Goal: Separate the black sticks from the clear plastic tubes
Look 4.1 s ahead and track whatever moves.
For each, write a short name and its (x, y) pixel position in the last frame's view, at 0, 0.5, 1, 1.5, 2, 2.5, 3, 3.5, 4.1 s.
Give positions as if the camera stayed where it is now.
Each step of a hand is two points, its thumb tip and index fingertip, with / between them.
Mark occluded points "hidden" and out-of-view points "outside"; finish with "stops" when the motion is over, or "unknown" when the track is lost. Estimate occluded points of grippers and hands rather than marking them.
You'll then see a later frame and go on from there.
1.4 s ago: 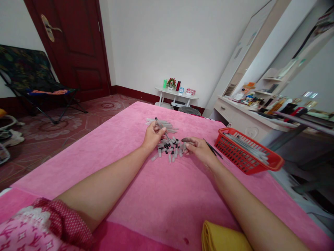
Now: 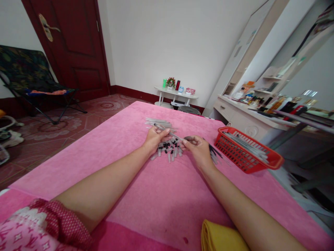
translucent pen barrel: (164, 132) (166, 130) (168, 129) (168, 130) (168, 132) (171, 132) (169, 131) (169, 130) (172, 133)
left hand: (172, 130)/(166, 129) (174, 129)/(170, 128) (176, 129)/(169, 127) (177, 130)/(167, 128) (175, 129)/(169, 129) (178, 133)/(172, 129) (175, 129)/(170, 128) (173, 127)/(170, 128) (182, 134)/(176, 133)
right hand: (183, 140)/(185, 140) (184, 139)/(188, 140) (187, 139)/(190, 140) (184, 140)/(187, 143) (181, 142)/(183, 144) (178, 146)/(182, 150) (183, 141)/(185, 135) (187, 138)/(185, 137) (184, 145)/(185, 149)

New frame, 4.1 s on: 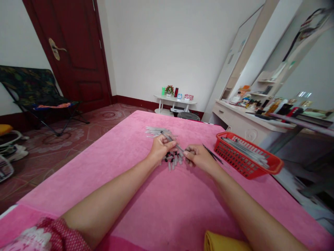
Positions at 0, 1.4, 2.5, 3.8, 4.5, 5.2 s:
thin black ink refill: hidden hidden hidden hidden (202, 154) (183, 147)
left hand: (180, 143)/(174, 141) (158, 138)/(161, 137) (162, 142)/(164, 141) (163, 142)/(165, 142) (163, 143)/(165, 142) (169, 142)/(171, 142)
right hand: (183, 153)/(184, 157) (214, 142)/(211, 143) (207, 151)/(209, 153) (186, 151)/(185, 150) (203, 159)/(202, 158) (190, 149)/(185, 150)

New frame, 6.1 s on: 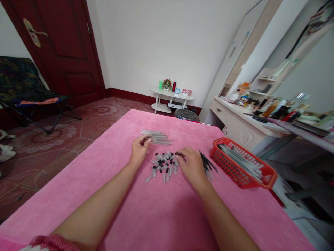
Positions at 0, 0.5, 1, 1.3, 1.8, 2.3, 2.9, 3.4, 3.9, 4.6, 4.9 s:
translucent pen barrel: (146, 139) (148, 141) (158, 150) (160, 152) (162, 155) stops
small black pen plug: hidden (163, 169) (172, 158) (172, 155) (172, 155) (173, 155) hidden hidden hidden hidden hidden
left hand: (152, 140)/(152, 137) (154, 142)/(155, 138) (163, 151)/(166, 149) (164, 154)/(167, 153) (166, 156)/(170, 155) stops
right hand: (178, 155)/(176, 155) (159, 172)/(162, 171) (173, 158)/(174, 158) (175, 157)/(174, 156) (175, 158)/(173, 157) (174, 155)/(173, 159) (175, 155)/(176, 163) (174, 155)/(175, 163) stops

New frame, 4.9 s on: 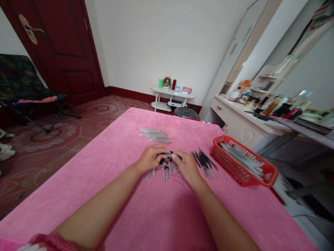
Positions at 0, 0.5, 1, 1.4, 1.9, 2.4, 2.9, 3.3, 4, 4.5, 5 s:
translucent pen barrel: (162, 153) (156, 145) (154, 139) (157, 141) (157, 142) (158, 143) (161, 145) (161, 146) (167, 149) (228, 138) hidden
small black pen plug: hidden (166, 145) (146, 129) (146, 134) (144, 135) (147, 137) (148, 138) (149, 139) (160, 139) (215, 128) hidden
clear pen cap: hidden (170, 172) (174, 156) (171, 152) (173, 152) (174, 152) (176, 152) (176, 154) hidden hidden hidden
left hand: (168, 155)/(171, 155) (162, 146)/(165, 144) (154, 135)/(152, 133) (155, 135)/(153, 136) (154, 136)/(153, 137) (156, 137)/(154, 138) (159, 140)/(156, 140) (161, 142)/(157, 141) (169, 146)/(170, 144) (157, 144)/(160, 136) (153, 148)/(159, 146)
right hand: (173, 155)/(175, 163) (170, 173)/(174, 172) (175, 158)/(174, 158) (176, 156)/(175, 155) (176, 155)/(175, 155) (177, 154)/(175, 153) (179, 154)/(177, 155) (178, 155)/(178, 158) (174, 160)/(175, 159) (230, 144)/(231, 142) (196, 149)/(193, 148)

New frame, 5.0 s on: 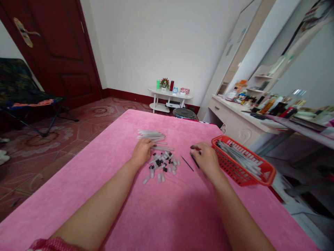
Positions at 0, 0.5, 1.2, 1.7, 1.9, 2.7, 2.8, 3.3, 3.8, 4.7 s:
translucent pen barrel: (159, 148) (158, 148) (158, 149) (160, 152) (162, 153) (146, 141) (148, 143) (159, 150) (162, 151) (164, 152)
thin black ink refill: (187, 163) (186, 160) (181, 156) (177, 156) (174, 154) hidden hidden hidden hidden hidden
small black pen plug: hidden hidden hidden hidden hidden (166, 168) (168, 167) (177, 153) (175, 154) hidden
left hand: (152, 149)/(157, 148) (155, 153)/(161, 150) (156, 149)/(161, 148) (159, 153)/(166, 151) (160, 154)/(169, 151) (150, 141)/(152, 138) (153, 143)/(155, 140) (159, 151)/(165, 149) stops
right hand: (195, 150)/(192, 148) (187, 161)/(185, 160) (186, 159)/(181, 157) (184, 158)/(178, 157) (180, 155)/(177, 153) (168, 171)/(166, 168) (170, 169)/(166, 167) (179, 155)/(179, 154) (177, 156)/(176, 155) (177, 154)/(177, 159)

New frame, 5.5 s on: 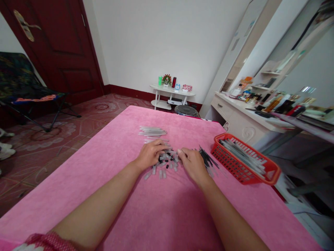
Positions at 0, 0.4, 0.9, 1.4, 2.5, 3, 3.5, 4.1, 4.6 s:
translucent pen barrel: (166, 150) (166, 149) (153, 138) (150, 136) (156, 140) (158, 142) (159, 144) (169, 145) (234, 143)
small black pen plug: hidden hidden (155, 133) (140, 126) (144, 132) (146, 137) (146, 139) (160, 138) hidden
clear pen cap: hidden hidden hidden (171, 168) (174, 148) (175, 149) (175, 151) (178, 152) hidden
left hand: (162, 151)/(171, 148) (162, 151)/(170, 148) (157, 141)/(157, 139) (156, 137)/(150, 134) (162, 139)/(157, 137) (167, 143)/(161, 142) (167, 147)/(159, 145) (175, 150)/(173, 147) (157, 146)/(162, 143)
right hand: (179, 151)/(181, 160) (179, 151)/(180, 158) (175, 157)/(176, 161) (172, 168)/(169, 162) (177, 150)/(178, 149) (178, 150)/(180, 150) (178, 152)/(180, 153) (181, 153)/(178, 153) (240, 145)/(240, 144)

